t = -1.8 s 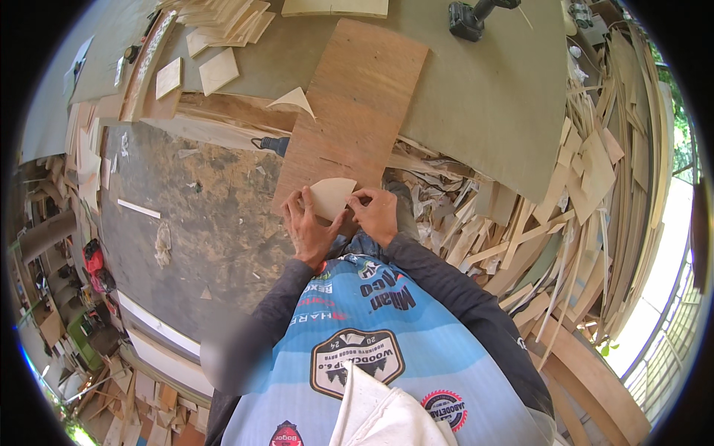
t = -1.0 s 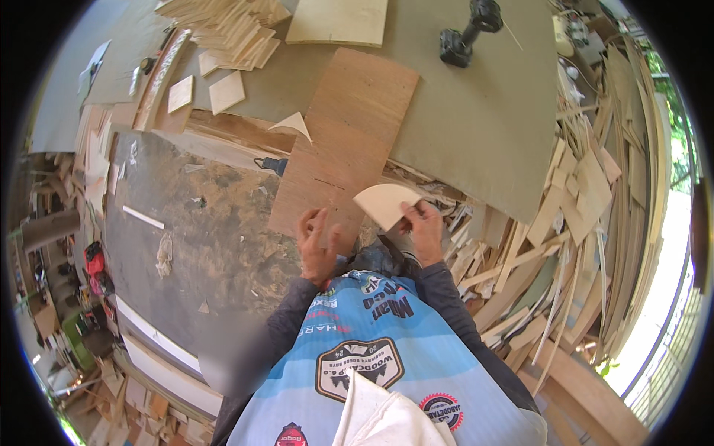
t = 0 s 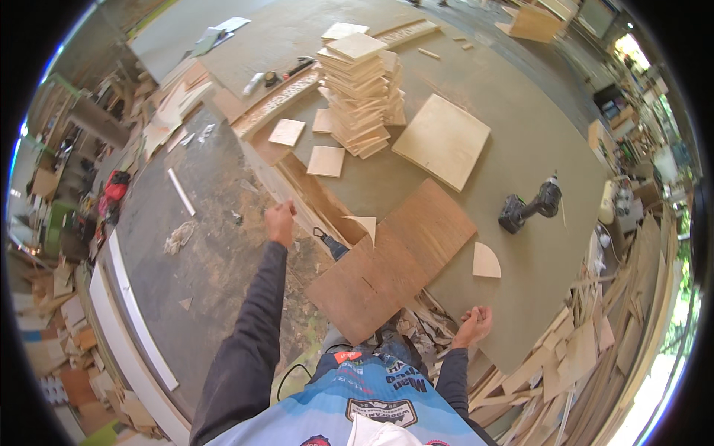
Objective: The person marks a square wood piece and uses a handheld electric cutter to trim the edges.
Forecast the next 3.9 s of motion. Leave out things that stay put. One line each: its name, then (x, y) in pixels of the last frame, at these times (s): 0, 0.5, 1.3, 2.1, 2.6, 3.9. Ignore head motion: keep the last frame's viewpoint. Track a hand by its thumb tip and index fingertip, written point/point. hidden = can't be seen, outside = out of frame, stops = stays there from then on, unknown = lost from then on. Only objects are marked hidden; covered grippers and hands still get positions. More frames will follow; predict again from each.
small square plywood piece: (326, 161) (326, 161) (352, 303) (386, 327) (383, 317) (368, 316)
left hand: (289, 198)/(292, 208) (312, 165)/(305, 170) (332, 318)/(330, 309) (363, 301)/(365, 295) (371, 328)/(363, 319) (368, 339)/(356, 311)
right hand: (475, 308)/(484, 304) (440, 375)/(444, 372) (420, 315)/(426, 296) (400, 320)/(402, 300) (389, 332)/(384, 334) (400, 312)/(389, 308)

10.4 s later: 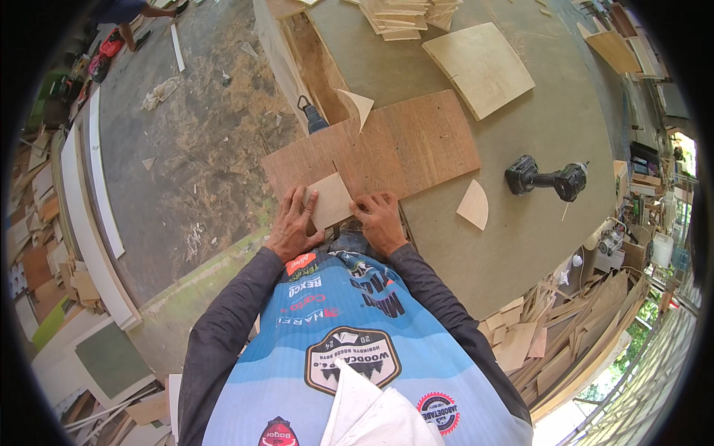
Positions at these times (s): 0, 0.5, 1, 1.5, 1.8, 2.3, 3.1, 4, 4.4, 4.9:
right hand: (362, 218)/(352, 206) (362, 217)/(352, 205) (360, 216)/(351, 204) (361, 216)/(351, 203) (361, 216)/(351, 203) (361, 212)/(351, 201) (363, 209)/(352, 201) (363, 197)/(354, 198) stops

